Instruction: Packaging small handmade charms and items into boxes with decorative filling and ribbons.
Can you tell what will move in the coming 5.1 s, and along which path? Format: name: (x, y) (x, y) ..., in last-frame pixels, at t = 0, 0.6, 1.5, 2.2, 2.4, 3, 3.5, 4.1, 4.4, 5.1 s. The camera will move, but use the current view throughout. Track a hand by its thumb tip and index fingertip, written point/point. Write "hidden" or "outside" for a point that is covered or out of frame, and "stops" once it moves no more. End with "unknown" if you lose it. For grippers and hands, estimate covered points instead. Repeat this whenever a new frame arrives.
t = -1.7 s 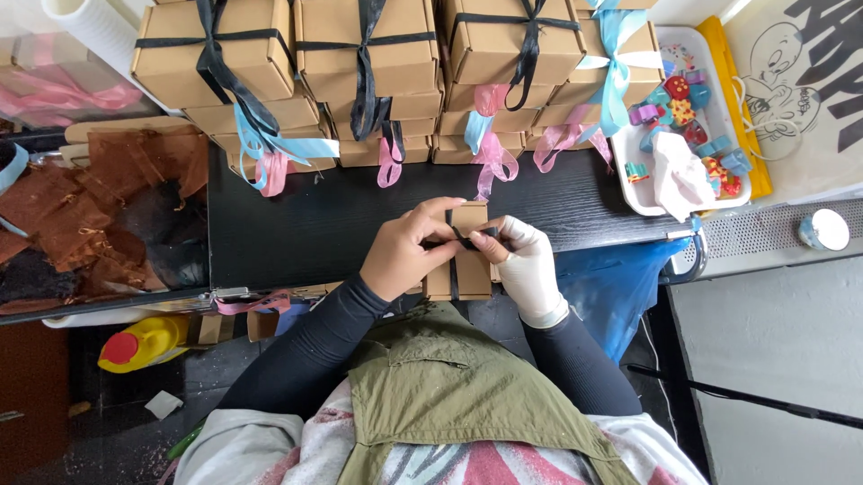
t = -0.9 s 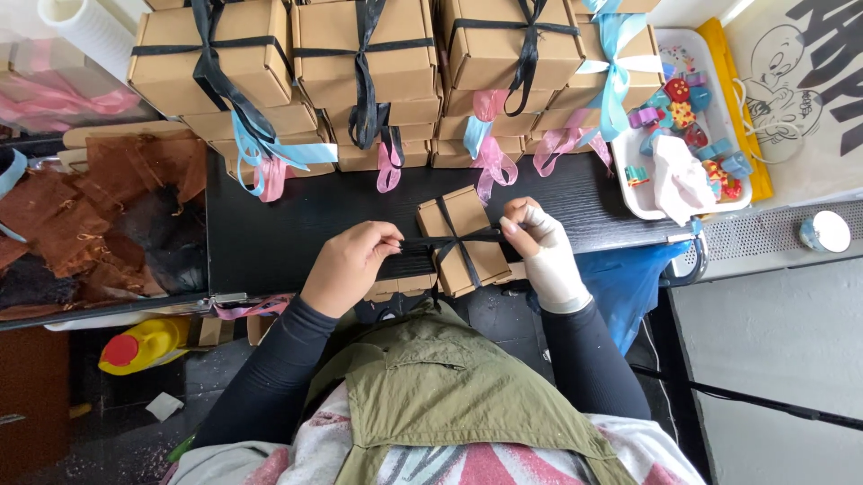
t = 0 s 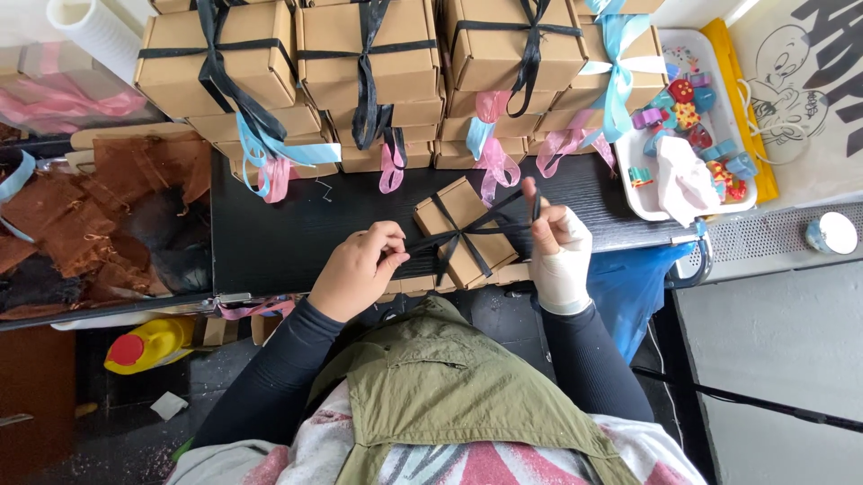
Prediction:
closed cardboard gift box: (465, 233) (463, 233) (474, 236) (507, 86) (492, 80) (657, 52) stops
black ribbon: (461, 233) (457, 232) (484, 235) (530, 93) (504, 84) (660, 53) stops
left hand: (406, 256)/(397, 236) (409, 264)/(402, 240) (398, 255)/(362, 198) (333, 278)/(297, 237) (334, 276)/(292, 233) (319, 266)/(286, 225) (305, 270)/(302, 252) (303, 277)/(299, 258) (321, 270)/(315, 250) (363, 297)/(353, 300)
right hand: (541, 224)/(542, 224) (523, 222)/(535, 228) (477, 278)/(480, 203) (527, 135)/(513, 59) (502, 122)/(483, 60) (514, 151)/(541, 99) (448, 313)/(438, 309) (392, 294)/(389, 292) (379, 281)/(376, 284) (474, 285)/(463, 286)

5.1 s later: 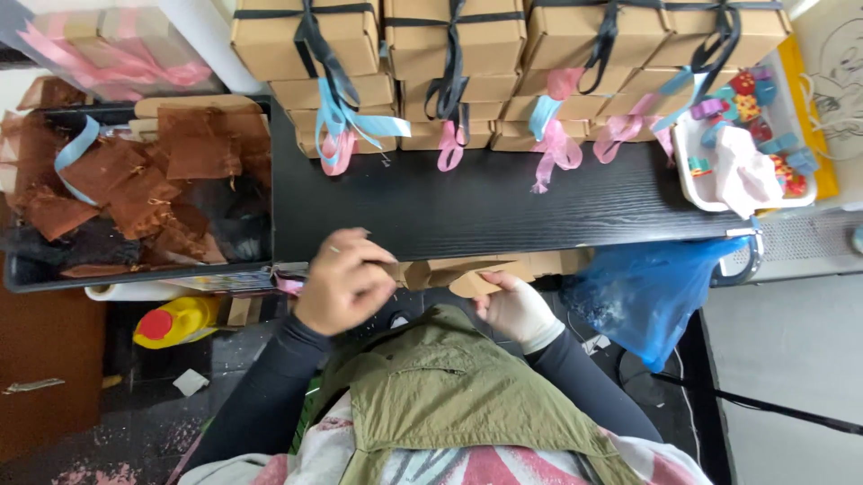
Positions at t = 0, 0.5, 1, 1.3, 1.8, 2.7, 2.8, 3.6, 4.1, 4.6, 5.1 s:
open cardboard box: (465, 276) (543, 281) (503, 170) (515, 173) stops
blue plastic bag: (643, 294) (643, 294) (643, 294) (647, 280) (649, 289) (637, 279) (645, 278) (650, 276) (641, 273) (649, 273) (631, 274)
bunch of shredded paper filling: hidden hidden hidden hidden hidden hidden hidden (565, 287) (621, 284) (578, 280) (670, 280)
left hand: (386, 272)/(375, 275) (490, 320)/(506, 281) (483, 206)/(479, 172) (449, 234)/(447, 227) (566, 336)/(570, 335) (564, 309)/(553, 295) (562, 308)/(551, 295) (554, 301)/(548, 286) (548, 299)/(541, 293) (565, 313)/(558, 277) (541, 294)/(543, 297)
right hand: (492, 273)/(481, 273) (627, 286)/(563, 283) (608, 278)/(677, 267) (629, 292)/(692, 306) (613, 275)/(606, 289) (558, 298)/(564, 281) (547, 303)/(550, 281) (560, 293)/(560, 274) (631, 280)/(617, 265) (592, 283)/(579, 266) (690, 277)/(667, 267)

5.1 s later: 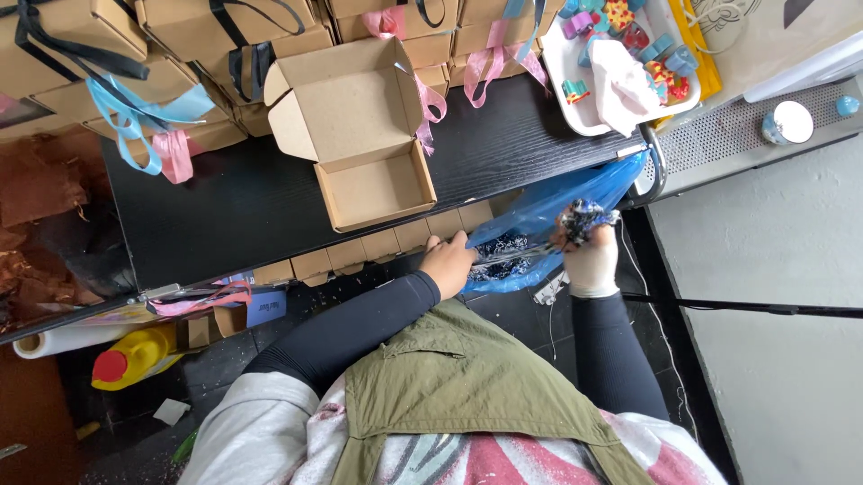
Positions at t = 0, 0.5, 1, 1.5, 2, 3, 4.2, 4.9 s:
open cardboard box: (361, 145) (361, 145) (361, 145) (361, 145) (361, 145) (361, 145) (340, 157) (351, 144)
blue plastic bag: (546, 222) (543, 224) (559, 207) (560, 223) stops
bunch of shredded paper filling: (583, 221) (591, 205) (531, 252) (461, 273) (433, 257) (362, 218) (345, 203) (351, 188)
left hand: (465, 262)/(470, 265) (459, 262)/(460, 267) (476, 286)/(490, 245) (443, 233)/(492, 258) (416, 251)/(450, 219) (372, 216)/(370, 190) (322, 249)/(318, 218) (337, 240)/(327, 197)
right hand: (600, 214)/(578, 208) (585, 212)/(589, 215) (584, 264)/(537, 229) (467, 258)/(475, 219) (380, 281)/(358, 257) (430, 277)/(458, 199) (384, 254)/(381, 198) (385, 238)/(395, 192)

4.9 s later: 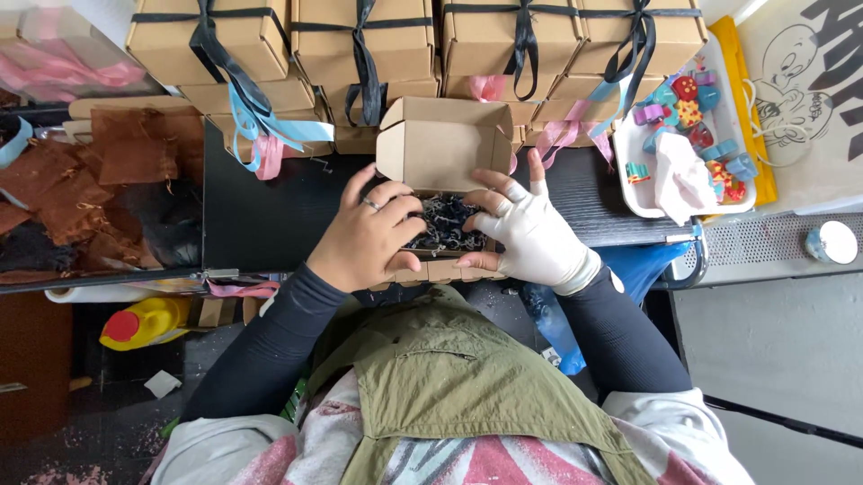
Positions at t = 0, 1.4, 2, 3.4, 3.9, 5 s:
bunch of shredded paper filling: (445, 224) (425, 223) (409, 227) (436, 220) (457, 219) (457, 219)
white wiping cloth: (681, 178) (681, 178) (681, 178) (681, 178) (681, 178) (714, 166)
left hand: (429, 269)/(418, 227) (412, 265)/(398, 229) (404, 257)/(400, 237) (416, 261)/(405, 231) (443, 273)/(434, 228) (441, 265)/(437, 224)
right hand: (463, 273)/(476, 233) (431, 270)/(444, 238) (397, 286)/(411, 221) (457, 270)/(477, 240) (616, 188)/(627, 192) (705, 135)/(725, 116)

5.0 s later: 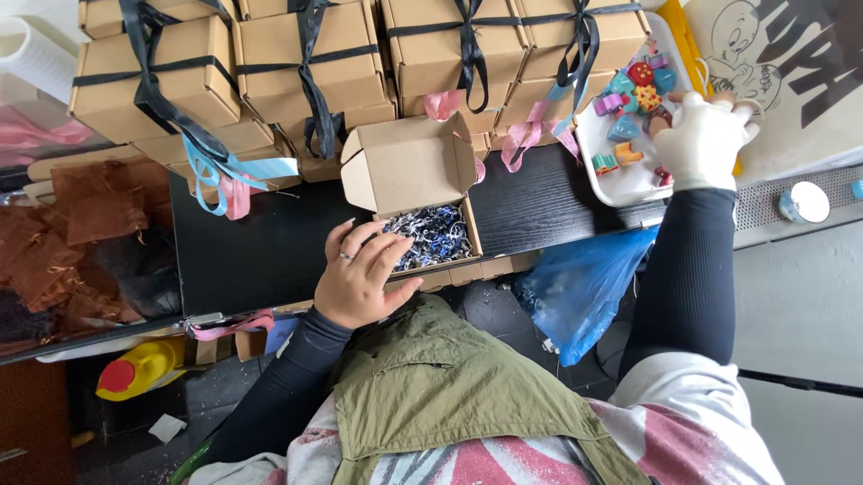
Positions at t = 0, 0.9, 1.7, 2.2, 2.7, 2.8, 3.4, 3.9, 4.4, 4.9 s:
white wiping cloth: (674, 145) (616, 193) (469, 256) (464, 272) (512, 286) (486, 302) (504, 292) (443, 299) (494, 281) (460, 295)
yellow flower charm with red dots: (647, 97) (549, 213) (443, 270) (440, 290) (451, 291) (447, 286) (430, 287) (415, 289) (424, 295) (450, 310)
left hand: (419, 279)/(408, 240) (420, 276)/(424, 253) (450, 297)/(429, 226) (441, 300)/(442, 246) (460, 316)/(451, 249) (463, 314)/(453, 254) (450, 310)/(430, 265) (446, 309)/(428, 256) (447, 334)/(438, 266) (464, 328)/(471, 283)
right hand: (662, 116)/(678, 97) (553, 247)/(571, 198) (467, 272)/(472, 226) (461, 293)/(473, 288) (523, 300)/(544, 275) (472, 318)/(493, 302) (527, 287)/(545, 258) (453, 334)/(469, 320) (507, 255)/(500, 241) (484, 310)/(441, 265)

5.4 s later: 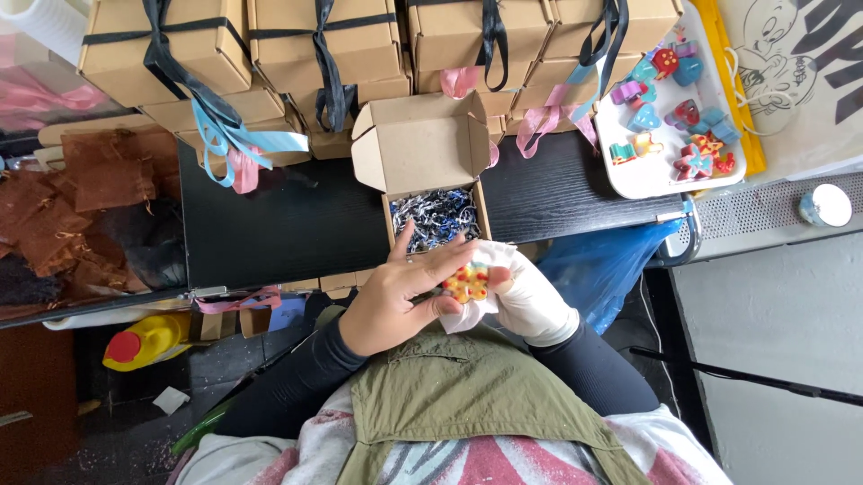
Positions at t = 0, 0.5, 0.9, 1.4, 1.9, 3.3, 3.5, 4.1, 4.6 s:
white wiping cloth: (479, 290) (541, 262) (717, 132) (716, 112) (544, 315) (473, 257) (468, 275) (474, 318) (471, 327)
yellow flower charm with red dots: (465, 282) (416, 239) (345, 224) (341, 214) stops
red and blue heart charm: (684, 115) (684, 115) (684, 115) (704, 94) (487, 294) (445, 271) (440, 262) (474, 289) (460, 288)
left hand: (460, 313)/(472, 252) (428, 271)/(401, 222) (356, 244)/(327, 218) (358, 222)/(316, 191) (472, 303)/(510, 281) (452, 284)/(451, 227) (461, 291)/(457, 245) (481, 311)/(484, 268) (456, 306)/(473, 264)
right hand: (508, 275)/(450, 256) (573, 208)/(542, 237) (694, 118)/(711, 86) (687, 108)/(705, 87) (538, 327)/(496, 313) (459, 279)/(460, 252) (460, 281)/(461, 271) (495, 301)/(449, 257) (484, 302)/(475, 323)

